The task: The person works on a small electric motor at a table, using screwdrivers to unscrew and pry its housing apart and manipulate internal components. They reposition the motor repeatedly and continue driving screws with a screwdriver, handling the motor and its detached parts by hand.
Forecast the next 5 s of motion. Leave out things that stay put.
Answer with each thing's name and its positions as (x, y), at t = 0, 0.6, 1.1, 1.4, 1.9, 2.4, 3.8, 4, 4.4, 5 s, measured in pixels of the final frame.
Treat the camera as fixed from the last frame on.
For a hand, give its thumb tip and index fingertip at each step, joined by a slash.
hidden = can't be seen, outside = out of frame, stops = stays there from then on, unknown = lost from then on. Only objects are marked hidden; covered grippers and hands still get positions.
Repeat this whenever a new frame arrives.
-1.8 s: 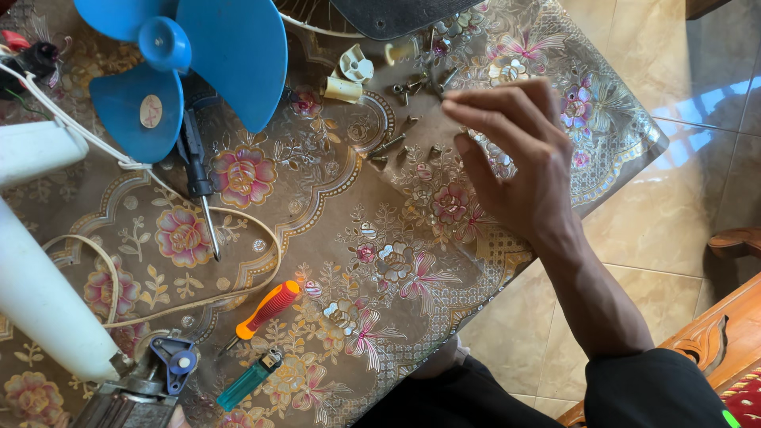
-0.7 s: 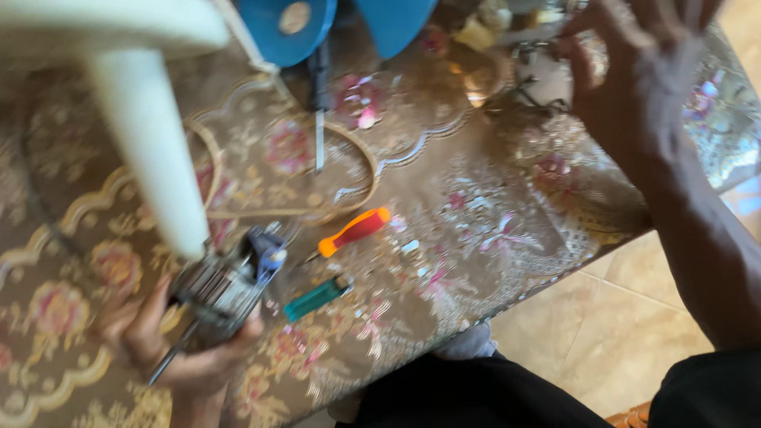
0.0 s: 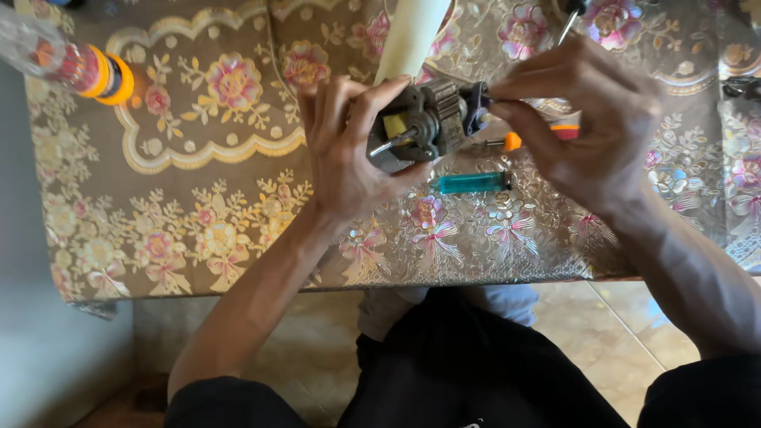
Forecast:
small electric fan motor: (428, 121) (418, 127) (419, 127) (417, 127) (419, 133) stops
orange and red screwdriver: (529, 139) (529, 139) (529, 139) (530, 152) (546, 133) (547, 135) (531, 136) (547, 134) (550, 151) (547, 136)
small screw: (485, 99) (468, 141) hidden hidden hidden hidden hidden hidden hidden hidden
left hand: (425, 150)/(399, 85) (417, 161)/(393, 95) (418, 160)/(396, 93) (418, 162)/(391, 95) (422, 170)/(391, 102) (418, 172)/(393, 103) stops
right hand: (501, 97)/(506, 90) (482, 142)/(479, 129) (493, 162)/(509, 112) (517, 167)/(518, 137) (537, 151)/(540, 127) (529, 145)/(543, 122) (523, 153)/(536, 134) (538, 152)/(535, 140) (549, 171)/(562, 133) (543, 144)/(583, 116)

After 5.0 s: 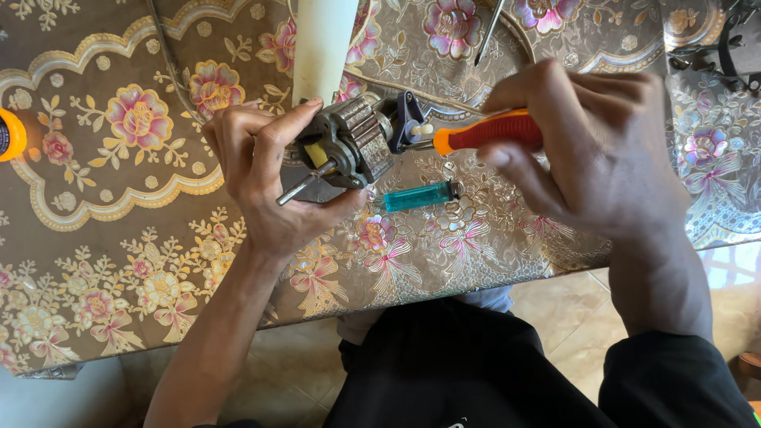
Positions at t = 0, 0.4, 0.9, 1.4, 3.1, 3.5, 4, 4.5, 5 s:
small electric fan motor: (354, 139) (355, 138) (356, 137) (356, 137) (355, 120) (356, 124) (367, 116) (370, 116) (374, 116)
orange and red screwdriver: (478, 136) (478, 134) (478, 135) (480, 136) (545, 119) stops
black-handled screwdriver: (489, 30) (489, 30) (489, 30) (489, 30) hidden (560, 35) (533, 126) (531, 137) (545, 129)
left hand: (361, 172)/(316, 111) (363, 173)/(317, 110) (362, 172)/(317, 109) (362, 173)/(319, 110) (368, 150)/(320, 98) (371, 152)/(326, 93) (377, 149)/(334, 86) (385, 151)/(339, 84) (391, 149)/(340, 81)
right hand: (475, 143)/(513, 108) (469, 167)/(529, 120) (489, 136)/(532, 113) (490, 168)/(530, 114) unknown

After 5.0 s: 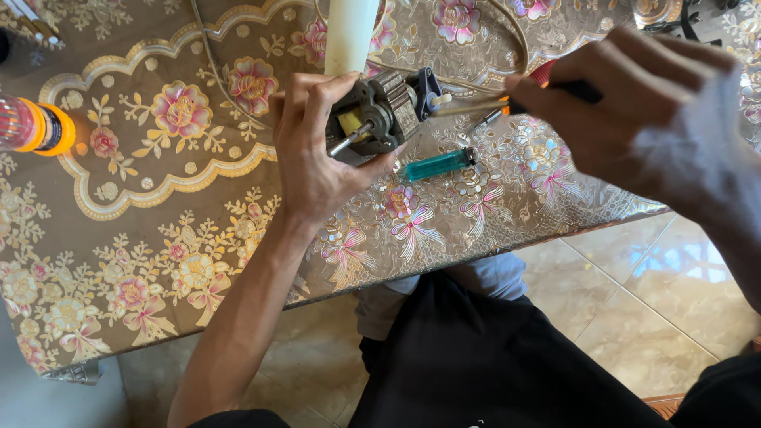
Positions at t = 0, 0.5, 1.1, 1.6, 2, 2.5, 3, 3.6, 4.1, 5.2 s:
small electric fan motor: (383, 112) (381, 110) (382, 121) (396, 135) (404, 147) (405, 143) (400, 150) (400, 154) (399, 153) (404, 161)
black-handled screwdriver: (531, 101) (527, 103) (504, 121) (508, 156) (504, 170) (498, 173) (486, 179) (506, 173) (491, 177) (484, 191)
teal lighter: (439, 164) (439, 164) (439, 164) (439, 164) (455, 179) stops
left hand: (398, 143)/(355, 81) (396, 145)/(355, 81) (395, 158)/(360, 87) (403, 154)/(386, 125) (416, 260)/(411, 134) (468, 98)/(431, 97) (434, 90)/(410, 100) (431, 91)/(409, 97) (431, 79)/(406, 94) (441, 99)/(420, 106)
right hand: (531, 96)/(512, 91) (529, 102)/(509, 90) (539, 127)/(508, 95) (509, 179)/(516, 140) (502, 188)/(503, 163) (495, 186)/(497, 164) (491, 194)/(487, 168) (504, 187)/(479, 171) (503, 192)/(479, 168) (485, 204)/(467, 170)

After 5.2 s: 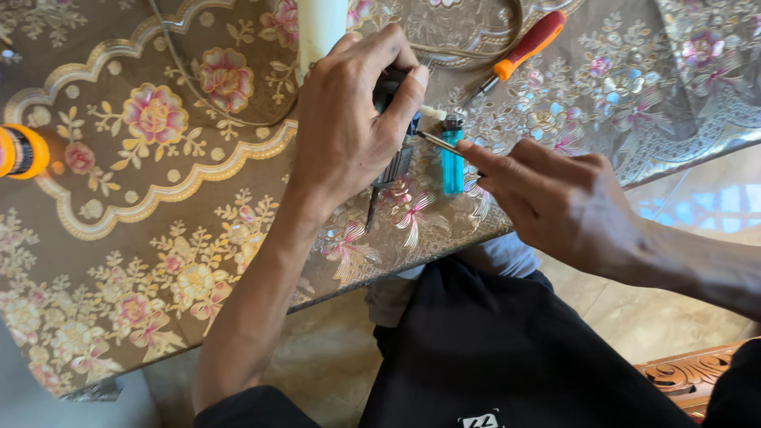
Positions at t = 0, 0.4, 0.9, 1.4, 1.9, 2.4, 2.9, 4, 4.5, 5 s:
small electric fan motor: (395, 143) (398, 137) (386, 136) (391, 137) (386, 136) (382, 133) stops
black-handled screwdriver: (485, 166) (494, 177) (489, 190) (494, 176) (512, 154) (501, 136) (499, 134) (489, 143) (489, 152) (489, 155)
left hand: (428, 70)/(406, 80) (433, 82)/(410, 89) (415, 92)/(394, 97) (422, 97)/(400, 103) (410, 87)/(387, 93) (408, 82)/(386, 91) (403, 92)/(383, 85) (396, 93)/(381, 84) stops
right hand: (487, 180)/(464, 145) (486, 190)/(463, 162) (473, 189)/(446, 155) (492, 184)/(447, 154) (499, 150)/(474, 124) (495, 143)/(481, 100) (497, 133)/(486, 124) (484, 161)/(520, 143) (479, 173)/(498, 145) (474, 183)/(505, 140)

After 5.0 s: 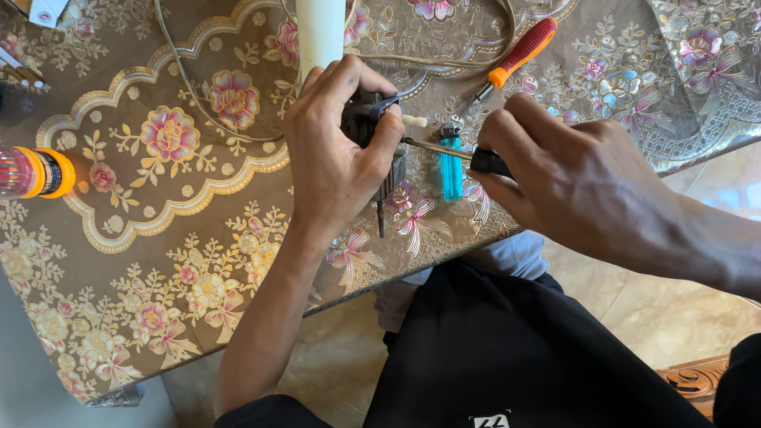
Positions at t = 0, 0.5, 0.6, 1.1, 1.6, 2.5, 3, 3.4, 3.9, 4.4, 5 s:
small electric fan motor: (377, 143) (378, 144) (377, 143) (374, 146) (378, 157) (374, 159) (374, 160) (372, 163) (372, 155) (378, 157) (387, 153)
black-handled screwdriver: (487, 162) (487, 156) (487, 160) (489, 165) (470, 189) (483, 196) (475, 213) (470, 224) (496, 202) (538, 122) (532, 135)
left hand: (392, 108)/(380, 101) (393, 108)/(379, 103) (392, 109)/(378, 103) (393, 114)/(383, 104) (402, 134)/(388, 125) (399, 136)/(384, 129) (398, 139)/(384, 132) (397, 142)/(385, 135) (399, 132)/(383, 122) (360, 90)/(376, 93) (388, 78)/(386, 92)
right hand: (474, 189)/(502, 146) (476, 180)/(517, 163) (470, 179)/(504, 163) (508, 179)/(452, 151) (489, 221)/(448, 177) (503, 221)/(444, 180) (466, 229)/(436, 177) (470, 220)/(432, 198) (495, 211)/(475, 189) (539, 138)/(530, 108) (542, 142)/(540, 134)

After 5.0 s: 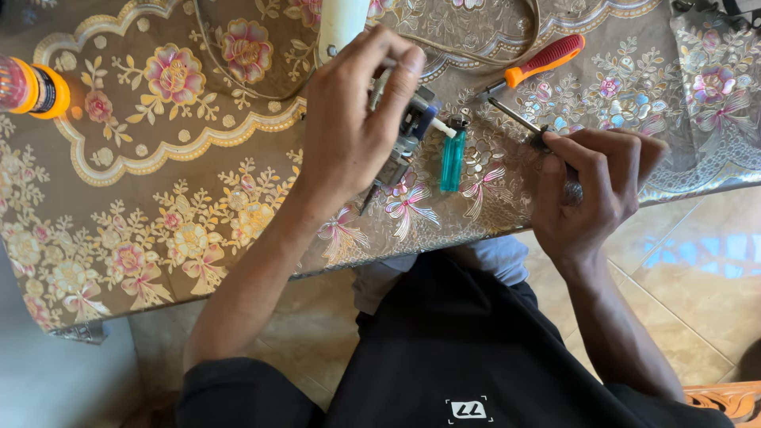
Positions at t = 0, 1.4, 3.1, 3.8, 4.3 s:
small electric fan motor: (400, 133) (383, 108) (396, 69) (412, 83) (409, 81)
black-handled screwdriver: (547, 141) (563, 150) (563, 150) hidden hidden
left hand: (415, 54)/(410, 70) (363, 154)/(387, 21) (405, 49)/outside (432, 88)/(402, 31) (435, 87)/(405, 25)

